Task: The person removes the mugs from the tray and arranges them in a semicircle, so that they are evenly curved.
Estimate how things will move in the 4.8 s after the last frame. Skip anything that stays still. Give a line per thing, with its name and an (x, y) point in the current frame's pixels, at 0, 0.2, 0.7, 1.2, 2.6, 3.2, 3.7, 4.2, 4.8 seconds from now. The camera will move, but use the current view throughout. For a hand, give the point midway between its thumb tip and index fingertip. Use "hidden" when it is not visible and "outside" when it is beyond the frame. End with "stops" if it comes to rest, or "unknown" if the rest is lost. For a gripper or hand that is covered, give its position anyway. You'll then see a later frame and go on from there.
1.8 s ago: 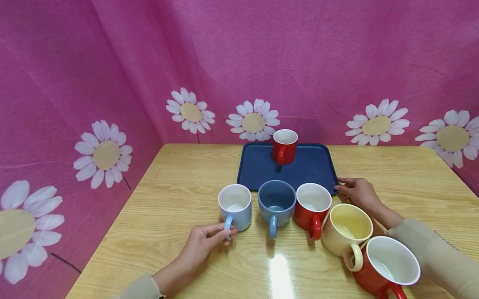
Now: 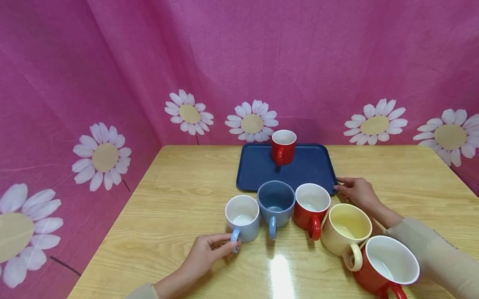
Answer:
small red mug with white interior: (283, 147) (283, 147) (283, 147) (283, 147) (282, 153) (276, 153) (245, 145) (213, 173) (201, 207)
left hand: (240, 234) (225, 211) (245, 162) (265, 151) (282, 163) (276, 155) (248, 157) (218, 190) (203, 226)

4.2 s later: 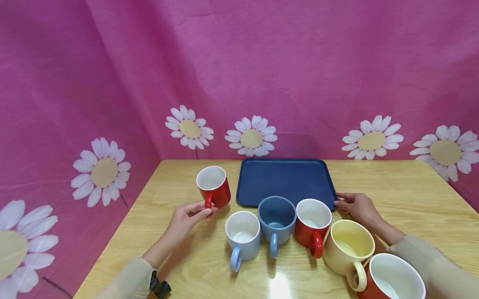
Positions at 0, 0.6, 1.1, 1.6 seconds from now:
small red mug with white interior: (213, 187) (200, 222) (202, 239) (205, 250)
left hand: (217, 204) (202, 241) (203, 261) (206, 272)

